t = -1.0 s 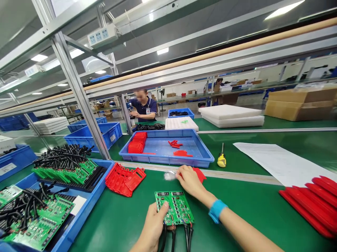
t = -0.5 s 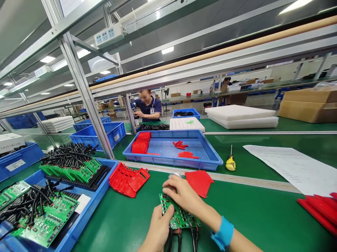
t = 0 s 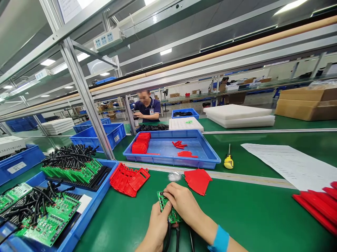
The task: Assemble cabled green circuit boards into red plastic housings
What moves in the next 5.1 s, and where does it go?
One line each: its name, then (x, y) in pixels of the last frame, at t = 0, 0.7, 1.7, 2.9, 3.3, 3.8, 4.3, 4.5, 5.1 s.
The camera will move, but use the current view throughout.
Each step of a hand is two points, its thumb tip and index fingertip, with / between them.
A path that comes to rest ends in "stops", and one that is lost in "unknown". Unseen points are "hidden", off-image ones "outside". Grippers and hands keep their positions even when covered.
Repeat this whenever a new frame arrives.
green circuit board with black cables: (164, 205) (160, 202) (156, 202) (157, 201) (159, 201) (158, 199) stops
green circuit board with black cables: (175, 216) (171, 214) (171, 211) (172, 208) (173, 208) (174, 196) (174, 193) (176, 193) (176, 196)
left hand: (172, 199)/(174, 203) (170, 198)/(172, 205) (168, 196)/(171, 197) (168, 196)/(171, 195) (168, 196)/(170, 199) (164, 191)/(167, 195) (162, 189)/(166, 192) (161, 189)/(167, 192) (159, 189)/(164, 196)
right hand: (166, 192)/(164, 196) (165, 190)/(162, 193) (163, 188)/(162, 188) (166, 187)/(165, 189) (166, 187)/(166, 191) (175, 176)/(177, 174) (175, 184)/(180, 204) (177, 189)/(176, 206) (176, 191)/(175, 205)

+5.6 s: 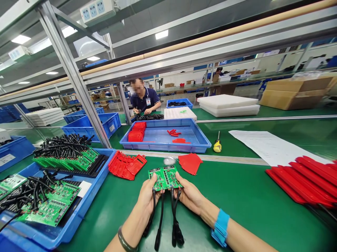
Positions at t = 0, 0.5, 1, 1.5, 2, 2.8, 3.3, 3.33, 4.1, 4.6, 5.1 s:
green circuit board with black cables: (156, 179) (158, 180) (131, 192) stops
green circuit board with black cables: (172, 178) (174, 180) (192, 179) (207, 170) (201, 171) (180, 187) (182, 191) (182, 192) (179, 199) (178, 196) (169, 189)
red plastic housing: (137, 165) (137, 165) (137, 165) (140, 163) (172, 174) (172, 180) (180, 188) (180, 189) (178, 197) (177, 194) (169, 187)
left hand: (158, 173)/(162, 178) (159, 174)/(163, 178) (135, 189)/(134, 181) (141, 168)/(138, 154) (174, 172)/(172, 170) (178, 179)/(168, 167) (182, 181)/(174, 167) (183, 182)/(175, 167) (178, 179)/(176, 175) (178, 185)/(182, 175) (165, 180)/(165, 172)
right hand: (173, 173)/(171, 183) (175, 175)/(172, 183) (196, 174)/(191, 184) (206, 177)/(202, 177) (213, 176)/(197, 180) (185, 203)/(179, 184) (192, 191)/(186, 200) (191, 191)/(187, 202) (182, 200)/(186, 215) (183, 193)/(190, 213) (184, 205)/(182, 209)

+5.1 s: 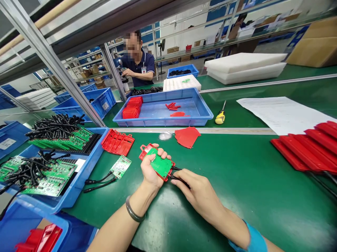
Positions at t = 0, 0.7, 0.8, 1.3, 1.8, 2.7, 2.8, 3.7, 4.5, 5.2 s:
green circuit board with black cables: (160, 163) (163, 164) (164, 164) (162, 165) (163, 166) (162, 166) (162, 166) (160, 165) (168, 170) (174, 159)
red plastic housing: (158, 162) (161, 163) (162, 164) (160, 164) (161, 165) (160, 164) (160, 165) (159, 165) (167, 168) (173, 159)
left hand: (156, 155)/(156, 148) (159, 154)/(160, 147) (161, 157)/(161, 147) (159, 159)/(158, 148) (161, 160)/(160, 150) (158, 160)/(160, 149) (160, 162)/(161, 151) (157, 158)/(157, 149) (168, 164)/(175, 152) (183, 168)/(179, 162)
right hand: (174, 177)/(172, 180) (179, 179)/(174, 173) (181, 180)/(172, 176) (177, 179)/(175, 182) (178, 181)/(174, 185) (171, 179)/(171, 192) (170, 178)/(171, 191) (179, 173)/(178, 180) (175, 178)/(176, 175) (179, 169)/(185, 173)

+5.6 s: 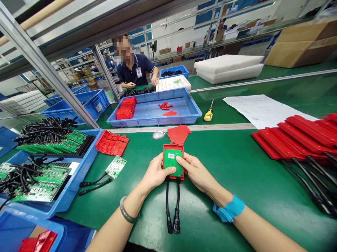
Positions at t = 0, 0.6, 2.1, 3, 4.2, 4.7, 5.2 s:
green circuit board with black cables: (173, 162) (176, 166) (173, 165) (172, 163) (182, 150) stops
red plastic housing: (173, 162) (177, 164) (173, 164) (172, 161) (183, 150) stops
left hand: (179, 169)/(177, 155) (181, 171)/(179, 155) (170, 155)/(172, 155) (168, 152)/(171, 148) (181, 165)/(173, 159) (177, 163)/(165, 155) (177, 161)/(174, 156)
right hand: (176, 156)/(168, 152) (182, 150)/(175, 148) (175, 160)/(168, 157) (174, 157)/(168, 156) (183, 152)/(177, 149) stops

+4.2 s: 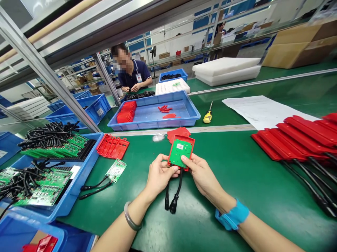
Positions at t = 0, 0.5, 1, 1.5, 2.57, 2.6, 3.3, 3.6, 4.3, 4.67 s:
green circuit board with black cables: (181, 153) (183, 152) (182, 153) (179, 156) (164, 155) (164, 155) (159, 153) (159, 154) (156, 152) (162, 154)
red plastic housing: (181, 152) (183, 151) (183, 153) (179, 156) (164, 155) (163, 154) (158, 153) (158, 154) (156, 153) (162, 156)
flat red plastic cover: (180, 133) (180, 133) (180, 133) (180, 133) (180, 133) (180, 133) (180, 133) (180, 133) (177, 137) (175, 138)
left hand: (180, 167)/(172, 162) (176, 166)/(164, 157) (175, 163)/(173, 158) (178, 165)/(169, 163) (170, 159)/(173, 159) (169, 159)/(172, 159) (164, 155)/(169, 159) (165, 156)/(168, 160) (161, 153)/(162, 153) (166, 156)/(168, 154)
right hand: (181, 154)/(176, 151) (181, 155)/(177, 150) (182, 155)/(177, 152) (178, 160)/(175, 154) (169, 171)/(164, 159) (169, 172)/(164, 159) (165, 171)/(171, 178) (165, 170)/(169, 175) (174, 147)/(179, 132) (176, 150)/(178, 130)

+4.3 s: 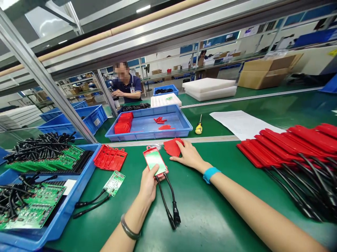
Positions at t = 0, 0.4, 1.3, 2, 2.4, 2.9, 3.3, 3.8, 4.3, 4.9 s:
red plastic housing: (155, 163) (162, 166) (173, 172) (176, 173) (184, 172) (176, 183) (172, 181) (173, 182) (174, 183) (172, 174)
flat red plastic cover: (174, 147) (174, 149) (173, 171) (178, 172) (187, 170) (180, 178) (178, 176) (179, 178) (182, 177) (177, 171)
left hand: (160, 163)/(161, 163) (165, 166)/(167, 164) (169, 169)/(176, 169) (173, 172)/(177, 166) (178, 182)/(177, 161) (179, 187)/(178, 178) (180, 182)/(178, 180) (183, 183)/(178, 182) (177, 184)/(173, 180) (182, 193)/(189, 194)
right hand: (171, 157)/(175, 142) (174, 160)/(175, 141) (174, 195)/(168, 166) (181, 171)/(173, 162) (184, 169)/(181, 171) (177, 175)/(177, 186) (182, 183)/(178, 178) (181, 175)/(182, 180) (179, 184)/(181, 185) (182, 174)/(176, 179)

